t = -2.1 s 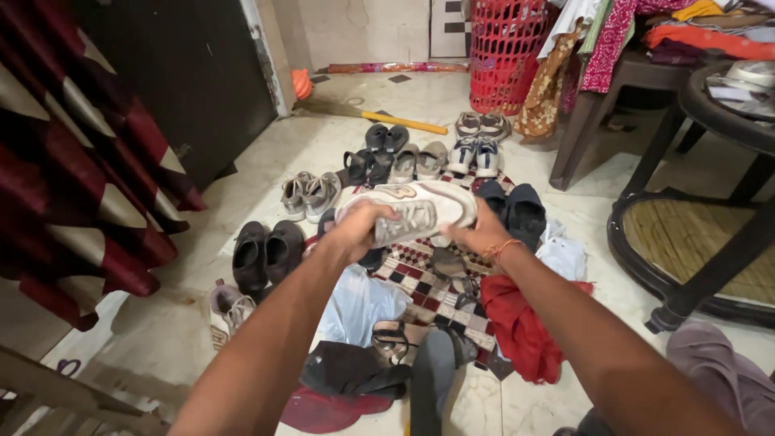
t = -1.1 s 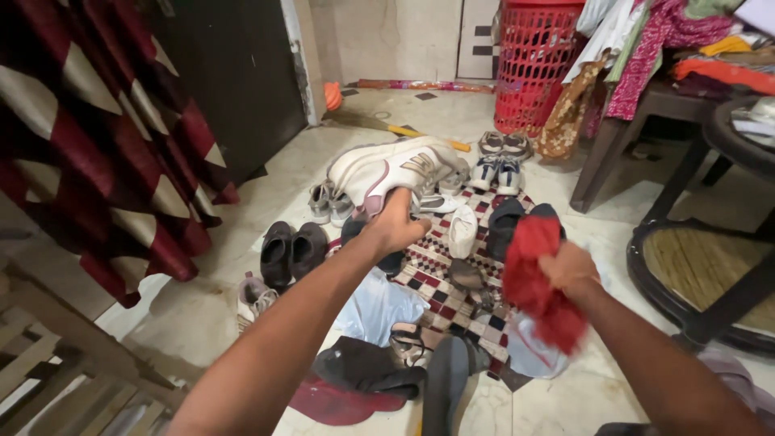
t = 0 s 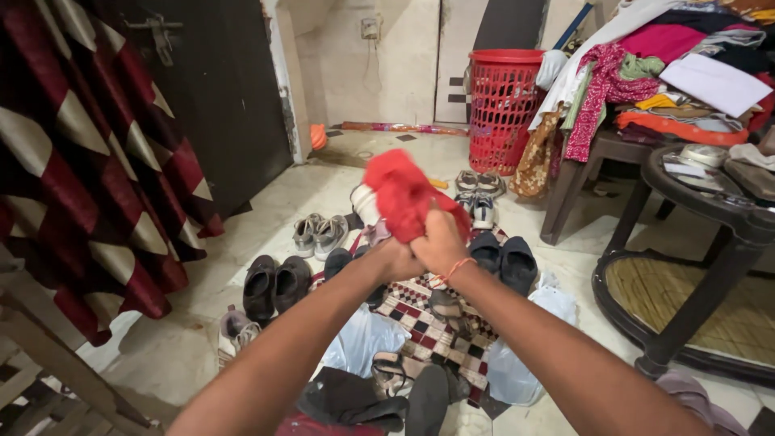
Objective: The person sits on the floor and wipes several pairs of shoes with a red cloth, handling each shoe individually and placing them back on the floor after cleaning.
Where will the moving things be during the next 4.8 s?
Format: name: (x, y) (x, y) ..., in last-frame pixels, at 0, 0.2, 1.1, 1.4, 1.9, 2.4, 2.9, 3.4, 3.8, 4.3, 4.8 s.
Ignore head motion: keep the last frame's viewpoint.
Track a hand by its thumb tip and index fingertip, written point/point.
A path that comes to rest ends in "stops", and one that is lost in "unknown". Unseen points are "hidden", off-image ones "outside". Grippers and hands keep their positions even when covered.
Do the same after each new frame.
white sneaker with mauve trim: (371, 208) (373, 207) (388, 209) (413, 198) (394, 195) (376, 204) (391, 207) (413, 202) (422, 191) (433, 183) (429, 210)
red cloth: (409, 196) (411, 205) (420, 201) (463, 200) (505, 220) (458, 185) (458, 208) (438, 243) (430, 238) (433, 237) (461, 226)
left hand: (427, 263)/(429, 241) (417, 270)/(423, 240) (429, 270)/(438, 226) (429, 268)/(438, 232) (396, 193)/(395, 198) (388, 198)/(389, 193) (412, 208)/(420, 201) (410, 201)/(415, 194) (410, 196)/(417, 189) (415, 188)/(428, 180) (423, 208)/(423, 205)
right hand: (411, 220)/(419, 211) (422, 223)/(426, 208) (434, 222)/(439, 204) (470, 208)/(486, 212) (523, 211)/(530, 202) (437, 223)/(416, 188) (433, 214)/(425, 189) (443, 220)/(450, 204) (445, 225)/(450, 211) (446, 223)/(458, 199) (469, 224)/(463, 201)

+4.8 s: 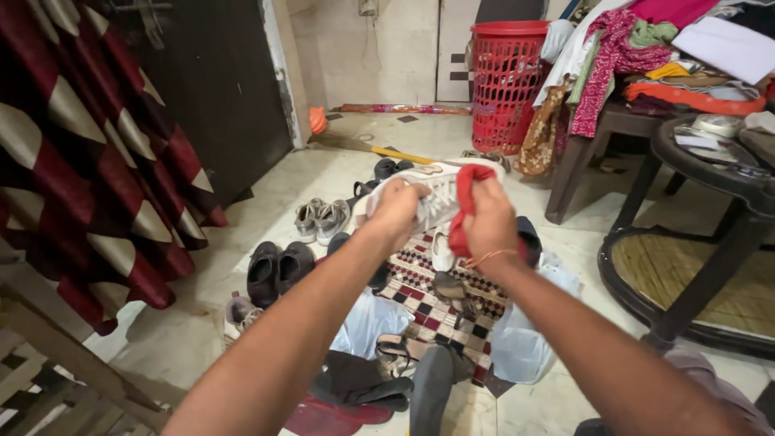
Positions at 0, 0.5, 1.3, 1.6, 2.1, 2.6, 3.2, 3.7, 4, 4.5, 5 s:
white sneaker with mauve trim: (434, 191) (410, 187) (435, 161) (440, 192) (408, 183) (430, 191) (418, 197) (468, 201) (457, 217) (420, 199) (487, 159)
red cloth: (467, 208) (511, 198) (443, 213) (518, 198) (473, 185) (469, 197) (475, 189) (540, 162) (566, 174) (521, 252) (473, 266)
left hand: (427, 190)/(427, 187) (438, 195)/(438, 192) (413, 166)/(431, 151) (444, 199)/(442, 198) (461, 230)/(469, 209) (457, 246)/(459, 228) (452, 220)/(449, 208) (462, 188)/(446, 188) (445, 200)/(430, 205) (402, 180)/(413, 176) (447, 135)/(481, 141)
right hand: (476, 205)/(470, 182) (465, 196)/(448, 164) (469, 195)/(468, 150) (498, 181)/(494, 153) (438, 190)/(415, 160) (463, 177)/(465, 183) (481, 198)/(480, 175) (570, 173)/(594, 162) (606, 174)/(641, 165) (518, 211)/(516, 213) (499, 168)/(455, 185)

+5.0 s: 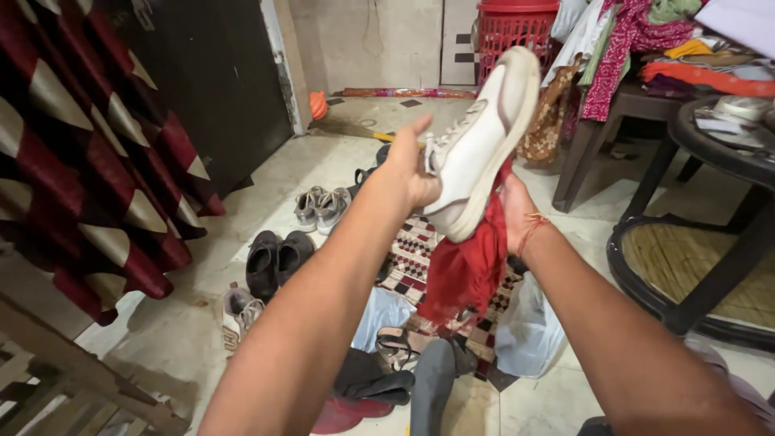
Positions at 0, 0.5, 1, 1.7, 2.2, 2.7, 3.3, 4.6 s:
white sneaker with mauve trim: (482, 145) (469, 161) (448, 202) (440, 215) (345, 178) (365, 196) (495, 197) outside
red cloth: (467, 260) (480, 259) (498, 149) (500, 149) (402, 238) (424, 328) stops
left hand: (439, 120)/(476, 126) (455, 163)/(467, 176) (437, 160)/(468, 169) (433, 172)/(462, 181) (326, 173)/(339, 183) (357, 183)/(346, 187) (495, 189)/(485, 185) outside
right hand: (495, 156)/(448, 174) (473, 159)/(440, 182) (466, 157)/(461, 127) (455, 146)/(468, 110) (431, 284)/(418, 274) (434, 230)/(440, 215) (549, 166)/(539, 179) outside

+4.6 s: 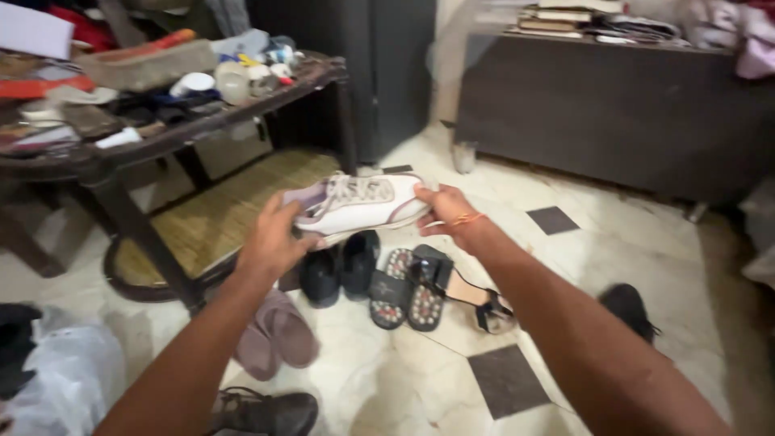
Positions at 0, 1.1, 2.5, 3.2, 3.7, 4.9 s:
white sneaker with mauve trim: (357, 206) (501, 355) hidden hidden hidden hidden
left hand: (319, 244)/(303, 212) (448, 344)/(460, 329) outside unknown
right hand: (416, 187)/(415, 199) (545, 390)/(557, 364) outside outside outside outside

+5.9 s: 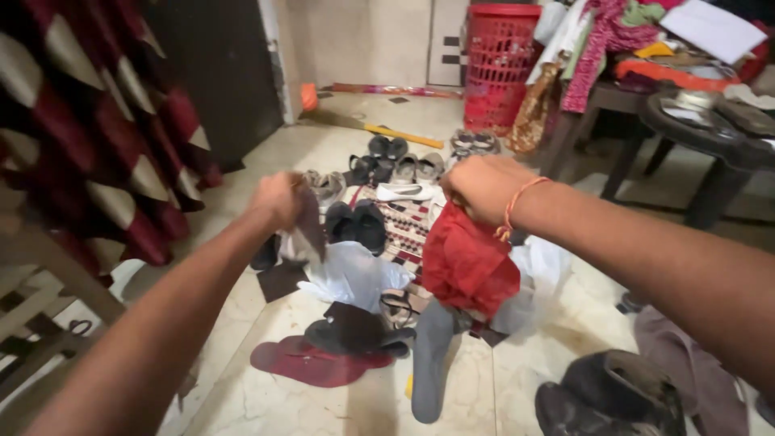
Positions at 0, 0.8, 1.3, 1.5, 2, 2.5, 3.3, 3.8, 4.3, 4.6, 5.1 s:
white sneaker with mauve trim: (303, 228) (326, 193) (338, 192) (309, 199) (316, 188) (315, 148) (356, 84) (362, 79) (323, 128) (328, 147) (338, 141)
red cloth: (467, 264) (400, 216) (394, 253) (369, 251) (342, 261) (335, 217) (406, 162) (378, 165) (398, 189) (405, 133) (409, 141)
left hand: (294, 199)/(300, 186) (312, 132)/(315, 132) (311, 116)/(309, 114) (295, 133)/(285, 112) (268, 209)/(251, 213) (284, 142)/(266, 175) (339, 85)/(333, 81) (359, 63)/(353, 74) (344, 124)/(335, 131) (382, 157)/(379, 148) (381, 156)/(382, 152)
right hand: (466, 204)/(459, 200) (386, 149)/(391, 151) (310, 202)/(337, 128) (330, 156)/(338, 130) (340, 147)/(359, 144) (335, 126)/(343, 113) (390, 95)/(395, 88) (396, 98)/(401, 106) (412, 115)/(413, 117) (356, 97)/(358, 104) (376, 120)/(381, 111)

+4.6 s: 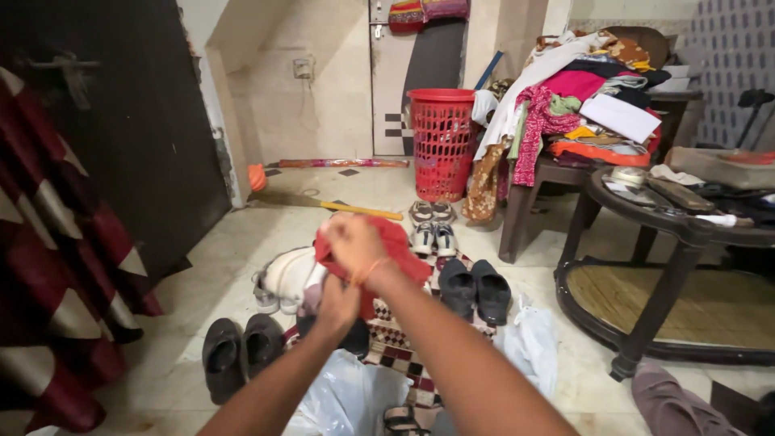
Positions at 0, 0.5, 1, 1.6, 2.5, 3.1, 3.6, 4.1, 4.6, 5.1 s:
white sneaker with mauve trim: (297, 276) (309, 271) (292, 278) (291, 277) (311, 281) (317, 278) (311, 260) (342, 257) (319, 244) (332, 243)
red cloth: (381, 254) (385, 260) (365, 254) (384, 262) (352, 252) (325, 255) (360, 225) (371, 212) (400, 244) (373, 254)
left hand: (356, 276)/(350, 264) (357, 278)/(355, 270) (338, 280)/(352, 271) (346, 276)/(341, 268) (368, 289)/(360, 266) (361, 287)/(354, 265) (360, 257)/(352, 252) (349, 238)/(354, 237) (297, 234)/(301, 234) (322, 235)/(320, 238)
right hand: (327, 228)/(329, 231) (349, 245)/(353, 233) (309, 276)/(308, 263) (333, 256)/(336, 253) (322, 252)/(324, 251) (323, 269)/(324, 263) (370, 249)/(366, 234) (390, 240)/(384, 228) (414, 271)/(411, 266) (347, 255)/(361, 232)

